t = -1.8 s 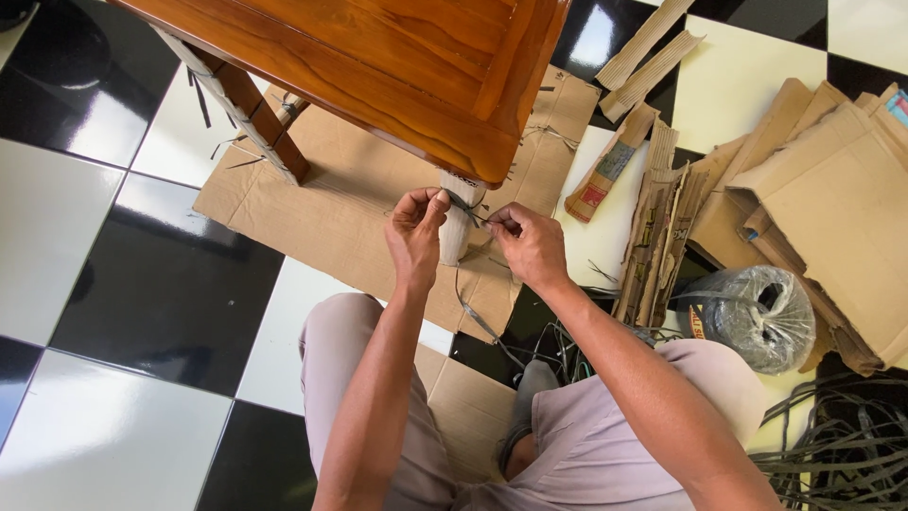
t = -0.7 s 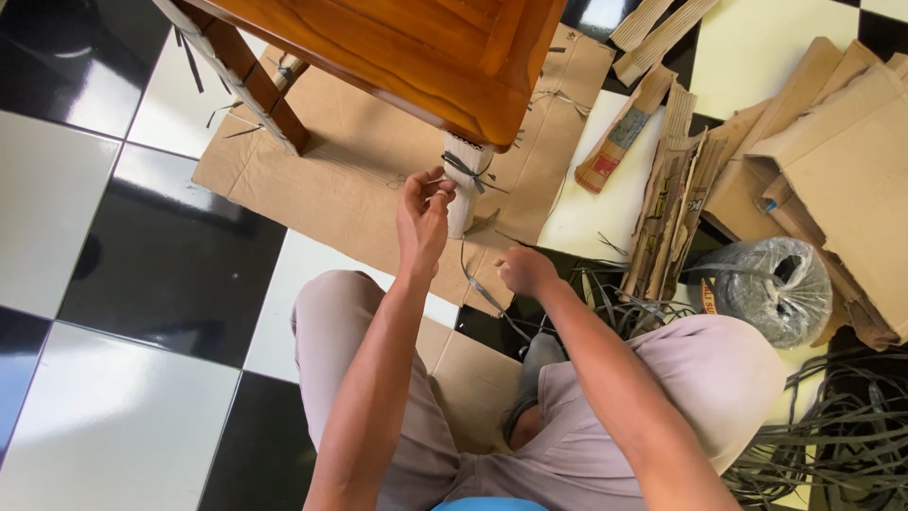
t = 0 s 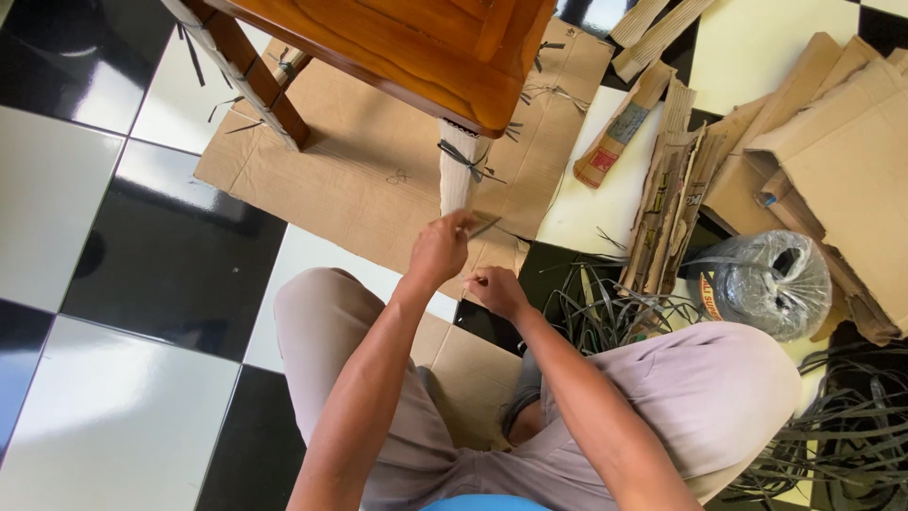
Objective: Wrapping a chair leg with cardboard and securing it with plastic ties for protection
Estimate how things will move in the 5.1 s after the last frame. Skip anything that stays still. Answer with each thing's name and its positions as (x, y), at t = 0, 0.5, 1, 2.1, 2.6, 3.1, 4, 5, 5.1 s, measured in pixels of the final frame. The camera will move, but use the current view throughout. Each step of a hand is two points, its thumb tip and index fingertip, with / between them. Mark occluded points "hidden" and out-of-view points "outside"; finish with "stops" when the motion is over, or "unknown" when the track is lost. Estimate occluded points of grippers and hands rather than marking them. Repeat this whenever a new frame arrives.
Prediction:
black plastic tie: (480, 231) (481, 228) (485, 220) (442, 163) (500, 200) (475, 214) (470, 214) (459, 206) (457, 209)
left hand: (457, 235)/(473, 227) (461, 235)/(469, 228) (477, 229)/(478, 224) (440, 177)/(441, 171) (446, 202)/(446, 204) (467, 209)/(460, 213) (464, 224)/(464, 215) (451, 192)/(457, 212) (443, 189)/(460, 207)
right hand: (469, 286)/(467, 283) (500, 234)/(496, 216) (493, 225)/(492, 221) (497, 166)/(503, 176) (501, 206)/(497, 206) (480, 211)/(480, 210) (473, 228)/(480, 210) (473, 212)/(470, 211) (471, 211)/(468, 211)

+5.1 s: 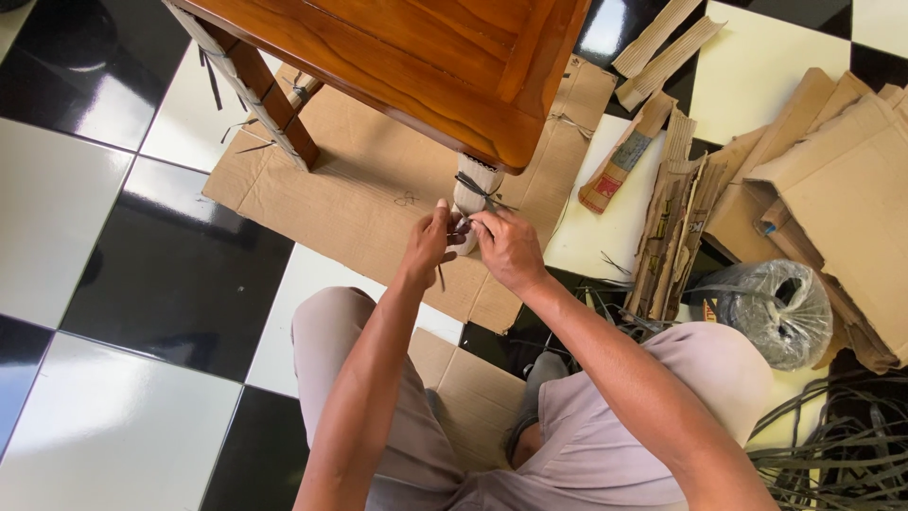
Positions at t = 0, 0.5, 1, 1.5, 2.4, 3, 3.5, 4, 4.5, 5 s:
left hand: (445, 202)/(461, 220) (461, 212)/(465, 214) (460, 217)/(463, 215) (465, 234)/(467, 213) (446, 219)/(442, 226) (449, 234)/(444, 244) (464, 238)/(462, 238) (462, 213)/(464, 223) (466, 217)/(468, 219) (468, 213)/(471, 214)
right hand: (473, 224)/(470, 224) (475, 224)/(476, 219) (474, 218)/(473, 216) (479, 223)/(474, 221) (497, 217)/(499, 212) (487, 225)/(485, 218) (474, 225)/(466, 221) (478, 223)/(472, 218) (483, 223)/(484, 218) (474, 225)/(471, 212)

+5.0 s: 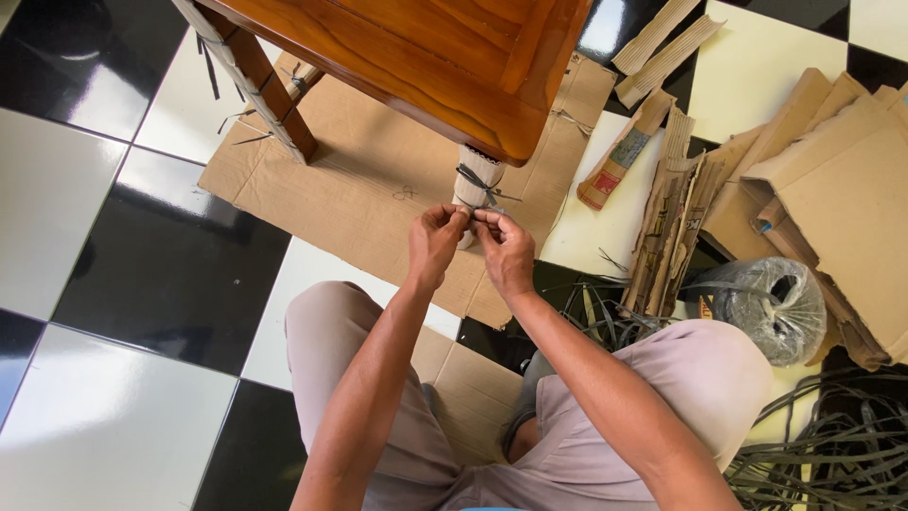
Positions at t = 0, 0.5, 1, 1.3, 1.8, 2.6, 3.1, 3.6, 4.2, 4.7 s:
left hand: (466, 211)/(470, 213) (467, 212)/(467, 212) (469, 211)/(468, 214) (460, 206)/(460, 209) (448, 206)/(449, 206) (445, 198)/(437, 199) (440, 197)/(433, 193) (463, 212)/(454, 208) (445, 199)/(447, 199) (450, 191)/(450, 192)
right hand: (473, 224)/(470, 211) (473, 221)/(471, 213) (470, 222)/(473, 213) (469, 222)/(475, 215) (474, 223)/(480, 218) (478, 227)/(482, 223) (483, 231)/(488, 227) (488, 235)/(491, 227) (489, 234)/(490, 228) (485, 239)/(484, 233)

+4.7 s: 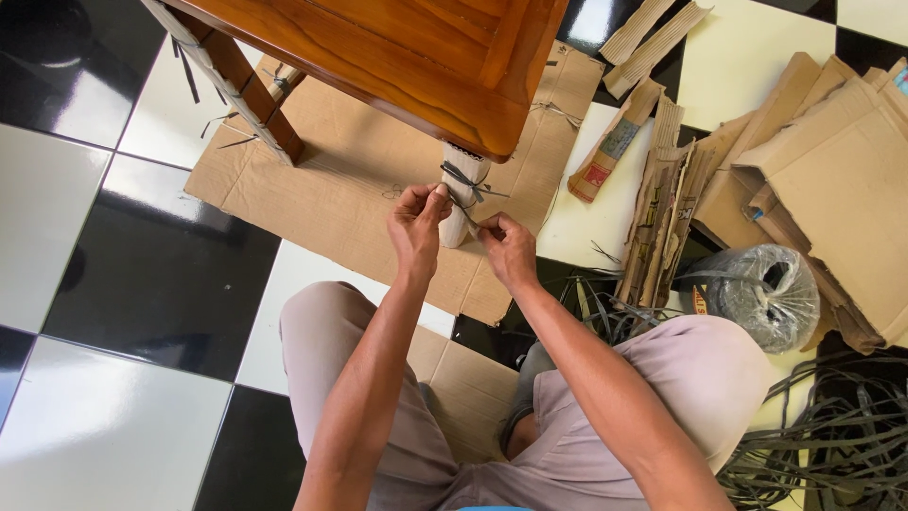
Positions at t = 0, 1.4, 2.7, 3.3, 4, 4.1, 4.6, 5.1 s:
black plastic tie: hidden (583, 273) (564, 250) (509, 240) (538, 193) (575, 177) (505, 187) (495, 191)
left hand: (441, 187)/(441, 188) (516, 242)/(507, 241) (559, 266)/(559, 265) (477, 222)/(476, 226) (415, 177)/(419, 185) (423, 170)/(423, 176) (451, 168)/(458, 148) (440, 183)/(444, 179)
right hand: (478, 235)/(477, 228) (590, 267)/(586, 259) (571, 240)/(576, 229) (537, 255)/(539, 263) (587, 212)/(587, 218) (609, 204)/(607, 208) (505, 165)/(507, 171) (493, 181)/(497, 185)

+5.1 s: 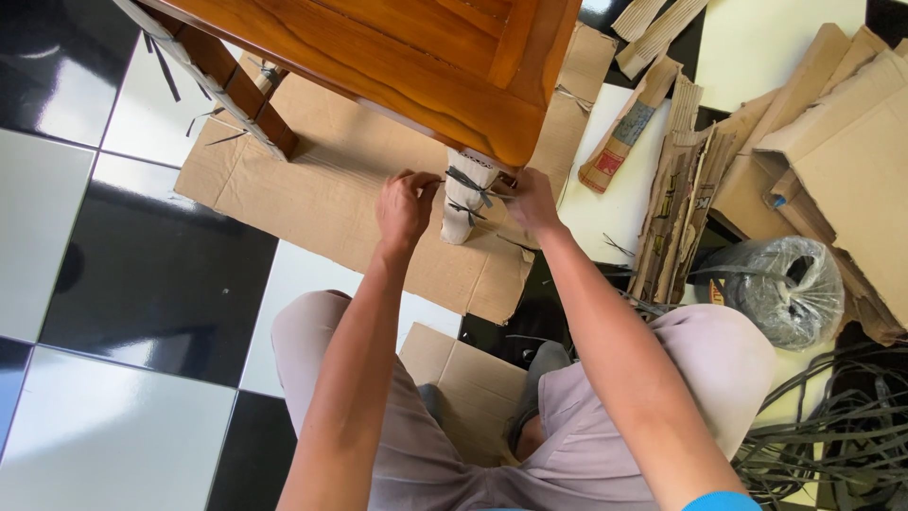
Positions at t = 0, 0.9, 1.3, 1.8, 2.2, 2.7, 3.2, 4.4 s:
black plastic tie: (494, 194) (461, 261) (465, 268) (465, 274) (463, 256) (462, 252) (453, 238) (455, 234)
left hand: (436, 187)/(440, 183) (458, 243)/(457, 247) (465, 250)/(462, 254) (466, 250)/(463, 255) (460, 242)/(456, 247) (465, 244)/(461, 244) (464, 251)/(464, 248) (453, 232)/(454, 236)
right hand: (492, 184)/(495, 188) (472, 259)/(471, 254) (461, 274)/(459, 268) (460, 283)/(457, 281) (447, 307)/(446, 309) (482, 262)/(479, 264) (454, 241)/(455, 237) (465, 240)/(465, 236)

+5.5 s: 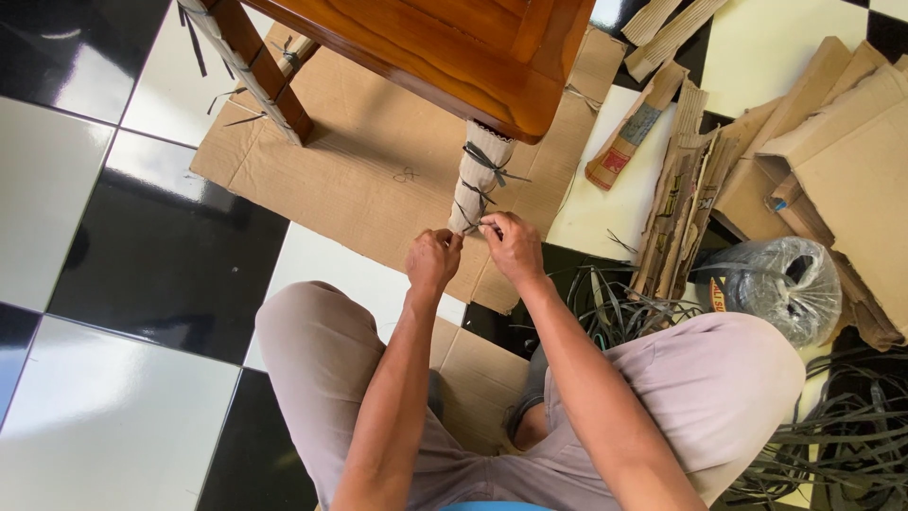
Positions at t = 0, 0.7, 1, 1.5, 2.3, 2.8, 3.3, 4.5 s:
left hand: (458, 237)/(455, 248) (443, 217)/(440, 230) (439, 216)/(440, 226) (461, 250)/(467, 248) (464, 217)/(462, 223) (464, 215)/(463, 221) (465, 217)/(469, 225) (451, 208)/(448, 210)
right hand: (486, 230)/(482, 223) (500, 217)/(504, 220) (496, 222)/(498, 222) (476, 233)/(475, 223) (474, 228)/(467, 221) (476, 221)/(470, 222) (478, 225)/(472, 218) (480, 223)/(482, 222)

